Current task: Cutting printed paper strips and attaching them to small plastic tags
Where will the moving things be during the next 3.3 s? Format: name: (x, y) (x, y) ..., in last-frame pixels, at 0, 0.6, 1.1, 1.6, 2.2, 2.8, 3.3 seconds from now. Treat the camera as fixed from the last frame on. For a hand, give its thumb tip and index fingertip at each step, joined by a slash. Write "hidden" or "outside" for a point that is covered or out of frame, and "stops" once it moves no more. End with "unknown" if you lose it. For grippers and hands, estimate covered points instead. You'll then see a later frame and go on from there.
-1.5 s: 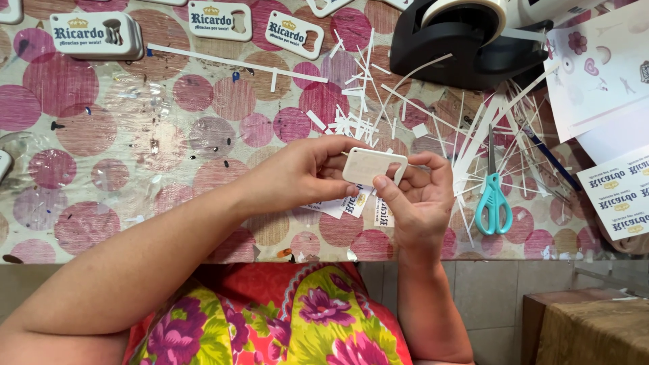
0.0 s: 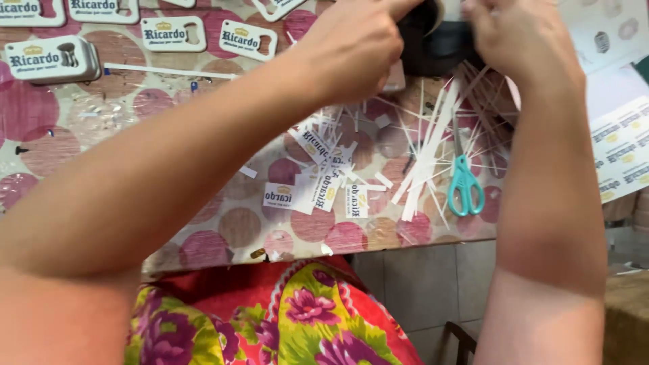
white plastic bottle-opener tag with paper label: (393, 77) (394, 94) (394, 110) (336, 144) (348, 152) (344, 159) (345, 187)
small piece of translucent tape: (454, 10) (489, 23) (494, 86) (340, 155) (348, 161) hidden hidden
left hand: (375, 58)/(367, 73) (441, 38)/(422, 53) (386, 109)/(379, 118) (326, 158)/(329, 151) (334, 162)/(339, 155) (332, 162)/(324, 171) (342, 190)/(320, 201)
right hand: (470, 6)/(477, 11) (494, 27)/(501, 25) (491, 99)/(510, 69) (345, 161)/(344, 162) (348, 161)/(354, 177) (344, 170)/(343, 172) (339, 181)/(355, 163)

